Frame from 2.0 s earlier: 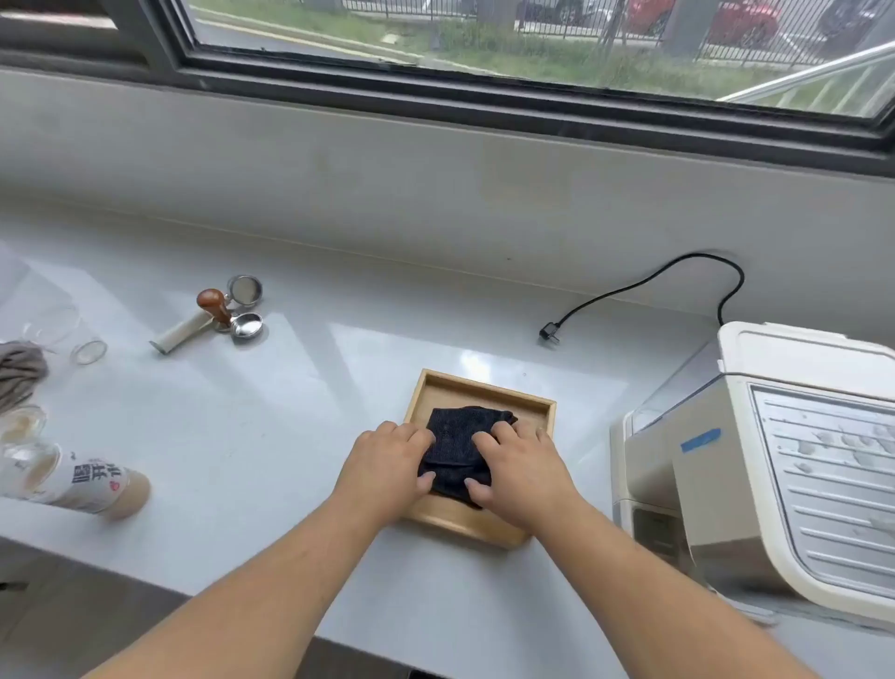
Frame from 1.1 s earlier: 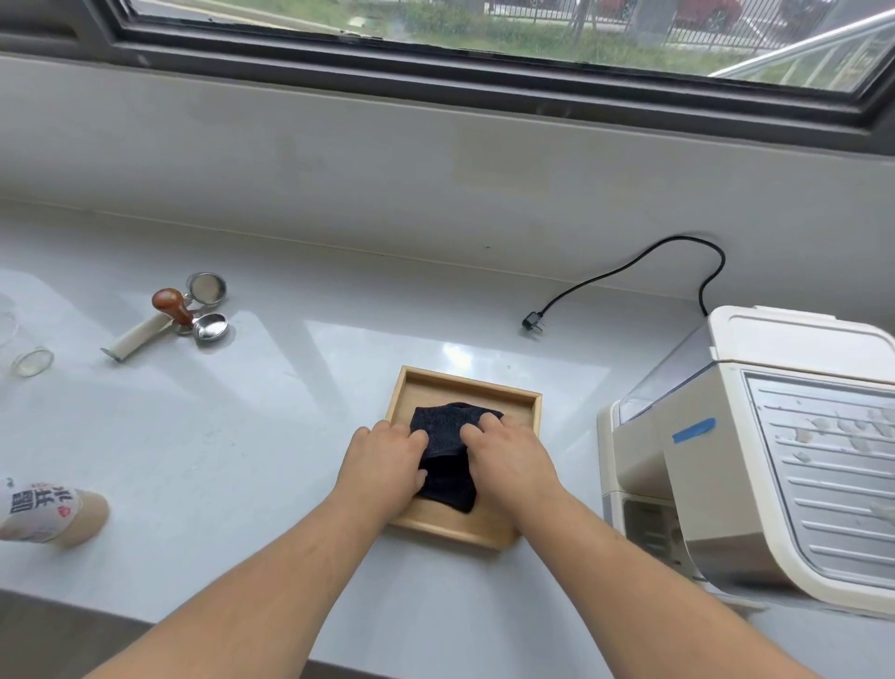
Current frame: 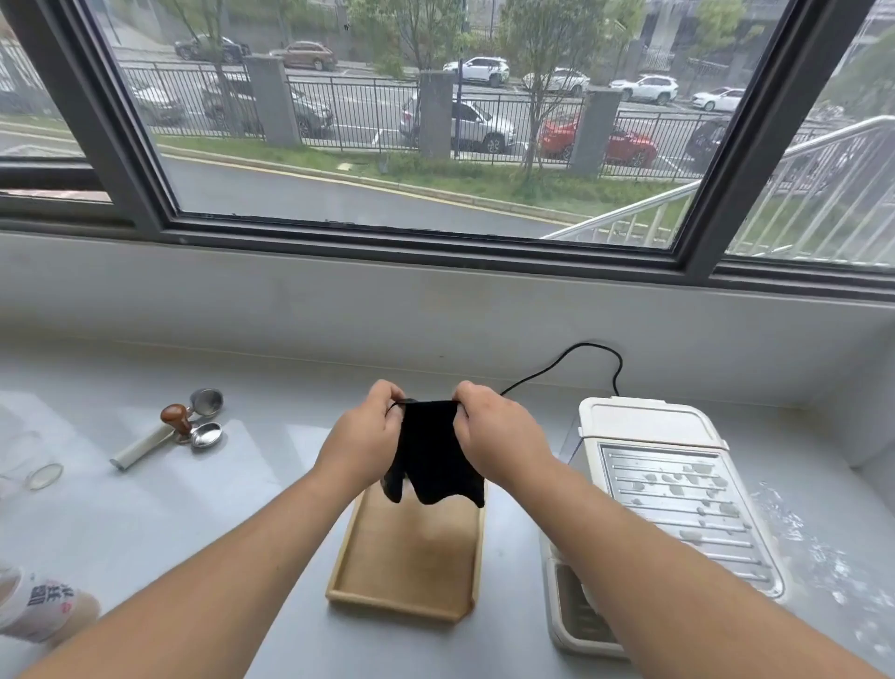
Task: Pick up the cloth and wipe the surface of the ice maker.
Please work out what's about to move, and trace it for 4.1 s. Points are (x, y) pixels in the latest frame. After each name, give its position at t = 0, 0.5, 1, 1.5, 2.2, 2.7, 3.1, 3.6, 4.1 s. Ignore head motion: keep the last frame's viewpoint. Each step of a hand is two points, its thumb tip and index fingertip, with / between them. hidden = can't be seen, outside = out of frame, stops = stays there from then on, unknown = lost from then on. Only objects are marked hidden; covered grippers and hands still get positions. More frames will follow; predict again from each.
dark navy cloth: (432, 451) (446, 442) (528, 374) (680, 343) (706, 442) (644, 439) (645, 445) (664, 542) (685, 487)
left hand: (392, 404)/(400, 406) (413, 381)/(396, 380) (472, 300)/(468, 297) (628, 255)/(609, 267) (728, 377)/(705, 358) (631, 430)/(632, 427) (634, 439)/(632, 425) (645, 434)/(627, 427) (627, 441)/(626, 426)
right hand: (468, 404)/(459, 407) (533, 365)/(527, 375) (634, 302)/(618, 310) (815, 252)/(782, 251) (739, 371)/(722, 371) (659, 444)/(657, 430) (652, 469)/(648, 458) (687, 556)/(683, 541) (712, 502)/(712, 490)

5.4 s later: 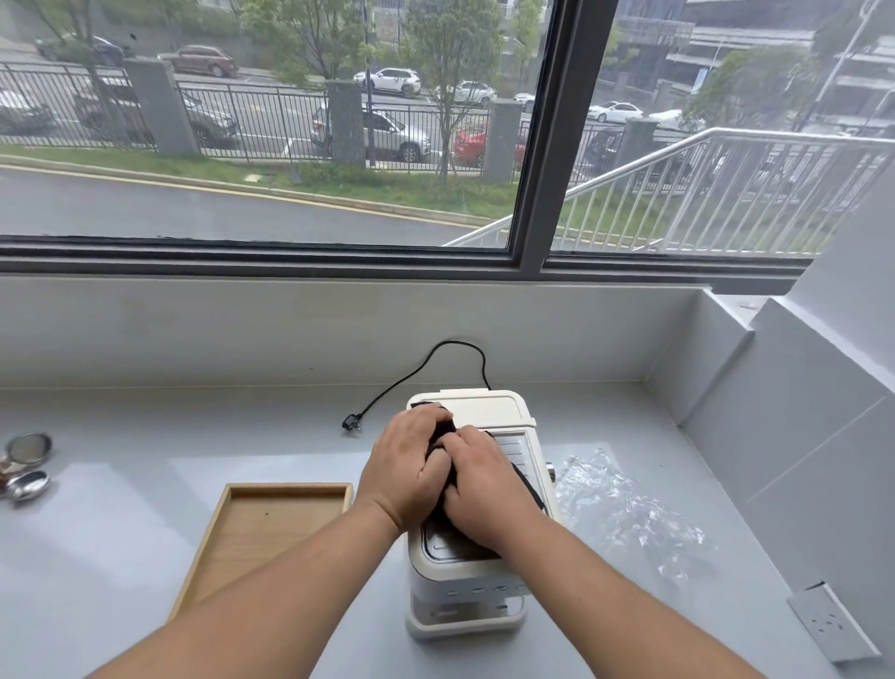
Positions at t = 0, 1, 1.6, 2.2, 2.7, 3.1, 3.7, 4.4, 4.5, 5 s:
dark navy cloth: (445, 455) (515, 450) (501, 409) (417, 420) (417, 413) (398, 429) (398, 497) (397, 556) (397, 570) (433, 641)
left hand: (439, 450)/(450, 424) (463, 440)/(455, 429) (467, 444)/(461, 434) (455, 446)/(409, 417) (387, 432)/(402, 408) (390, 441)/(386, 454) (381, 512)/(389, 504) (395, 578)/(387, 571) (398, 584)/(389, 582) (417, 642)/(420, 635)
right hand: (444, 471)/(437, 461) (533, 450)/(528, 439) (521, 392)/(516, 384) (413, 409)/(404, 400) (423, 434)/(436, 397) (434, 435)/(438, 404) (437, 437)/(440, 406) (437, 438)/(440, 408) (438, 439)/(441, 409) (567, 467)/(555, 446)

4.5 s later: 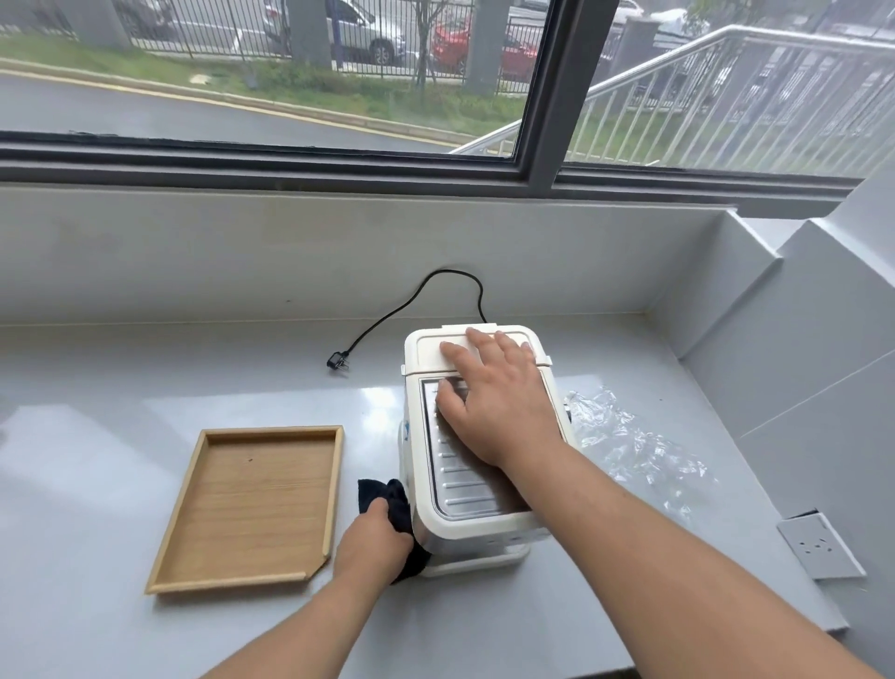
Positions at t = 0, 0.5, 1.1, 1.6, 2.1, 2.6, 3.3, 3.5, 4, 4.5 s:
dark navy cloth: (397, 515) (436, 581) (495, 571) (522, 551) (543, 482) (530, 523) (524, 467) (528, 419) (546, 372) (498, 344)
left hand: (400, 529)/(389, 527) (422, 585)/(425, 577) (491, 580)/(493, 571) (548, 570)/(547, 581) (689, 545)/(679, 514) (543, 400)/(530, 386) (548, 404)/(526, 383) stops
right hand: (445, 384)/(445, 348) (592, 412)/(577, 389) (508, 609)/(501, 558) (550, 587)/(535, 543) (591, 494)/(580, 484) (565, 516)/(552, 502) (536, 443)/(521, 431) (530, 406)/(518, 397) (558, 359)/(544, 347) (537, 355)/(509, 352)

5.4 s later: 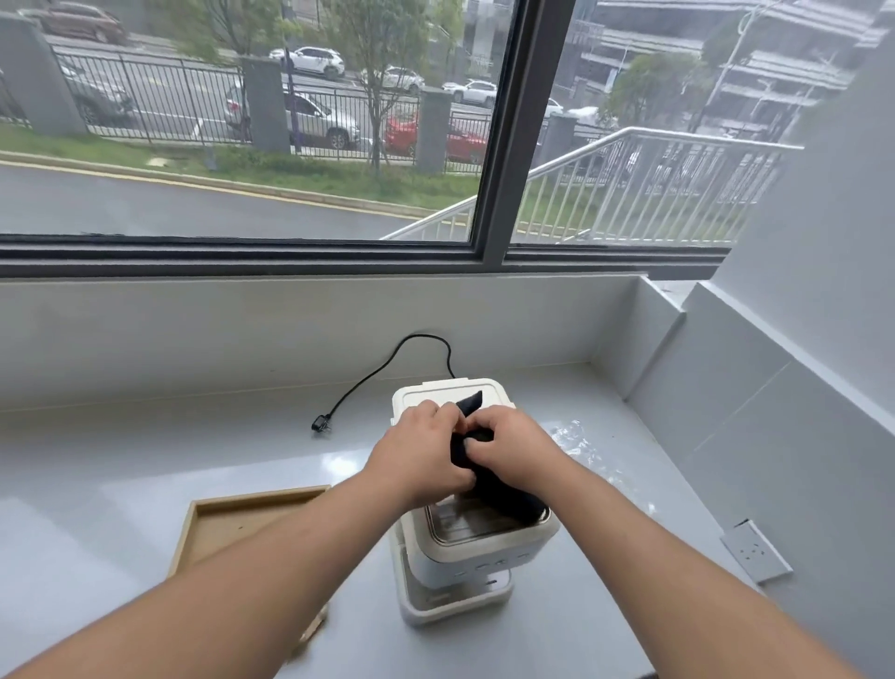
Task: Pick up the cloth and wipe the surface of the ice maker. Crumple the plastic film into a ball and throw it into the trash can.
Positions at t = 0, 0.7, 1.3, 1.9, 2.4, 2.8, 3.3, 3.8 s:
clear plastic film: (594, 459) (594, 459) (594, 459) (594, 459) (594, 459) (622, 447) (647, 453) (718, 445)
left hand: (467, 472)/(460, 434) (476, 435)/(463, 419) (547, 438)/(537, 391) (619, 447)/(606, 404) (617, 455)/(600, 418) (605, 457)/(588, 422) (624, 461)/(608, 424) (678, 483)/(654, 409)
right hand: (472, 446)/(453, 436) (490, 437)/(485, 412) (570, 431)/(572, 404) (631, 466)/(644, 428) (602, 477)/(617, 442) (590, 483)/(602, 455) (637, 466)/(618, 457) (672, 441)/(660, 429)

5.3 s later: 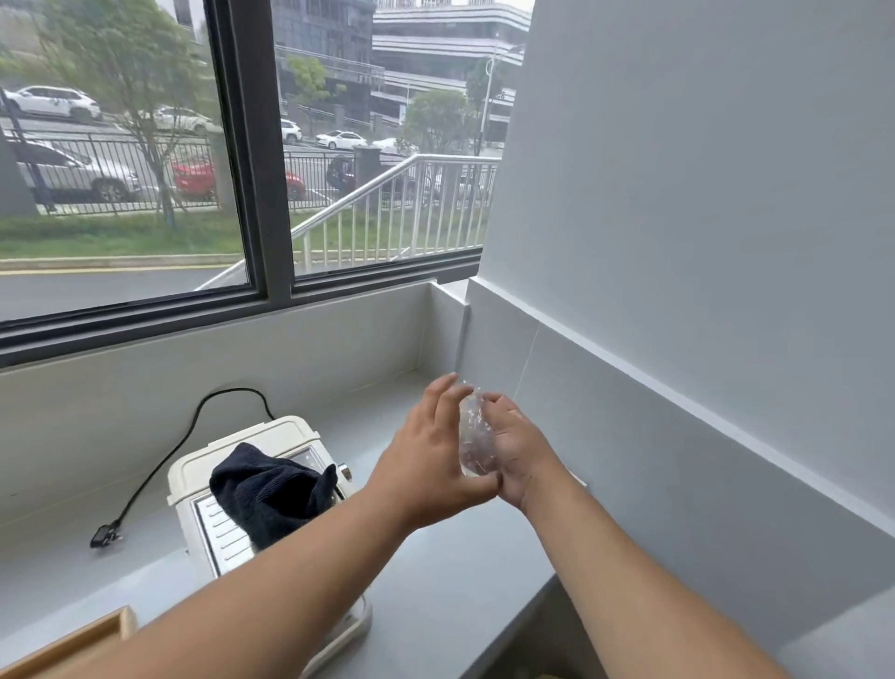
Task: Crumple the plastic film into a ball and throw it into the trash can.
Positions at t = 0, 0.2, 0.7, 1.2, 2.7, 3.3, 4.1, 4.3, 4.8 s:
clear plastic film: (475, 434) (509, 465) (591, 494) (628, 547) outside outside outside outside outside
left hand: (496, 475)/(470, 393) (525, 501)/(514, 415) (603, 495)/(586, 470) (682, 554)/(653, 504) (579, 615)/(566, 583) (582, 619)/(564, 583) (584, 618)/(561, 586) (584, 618)/(565, 581) (594, 608)/(584, 559)
right hand: (470, 407)/(466, 402) (501, 438)/(496, 429) (606, 475)/(595, 470) (671, 535)/(681, 517) outside/(566, 660) outside outside outside (607, 660)/(618, 632)

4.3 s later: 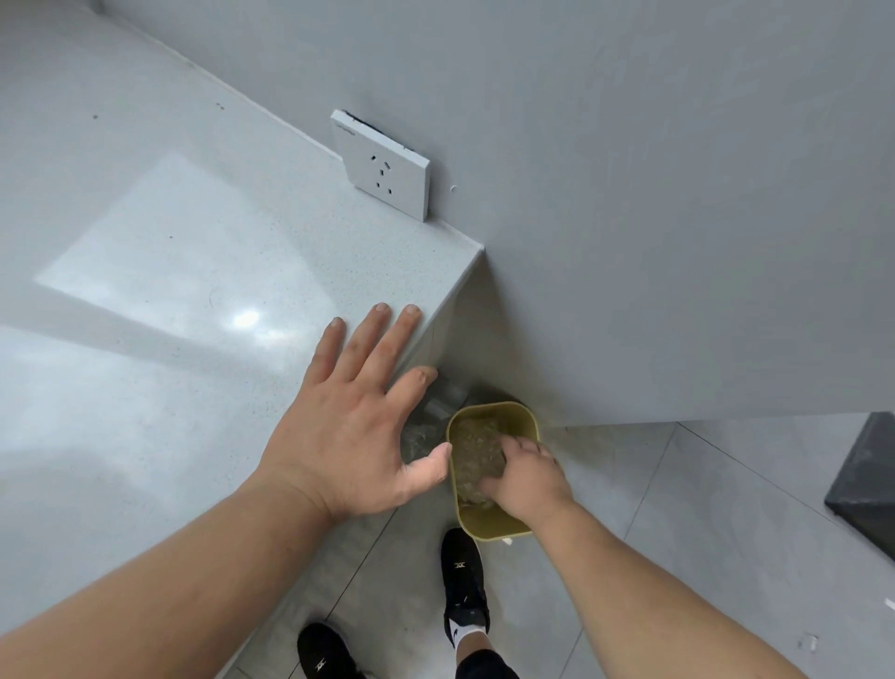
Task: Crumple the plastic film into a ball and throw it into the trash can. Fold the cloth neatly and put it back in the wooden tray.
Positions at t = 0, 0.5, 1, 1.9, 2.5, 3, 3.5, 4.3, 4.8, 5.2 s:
left hand: (449, 444)/(420, 374) (459, 439)/(443, 336) (403, 444)/(347, 280) unknown
right hand: (479, 478)/(501, 436) (506, 463)/(529, 402) (474, 438)/(505, 313) unknown

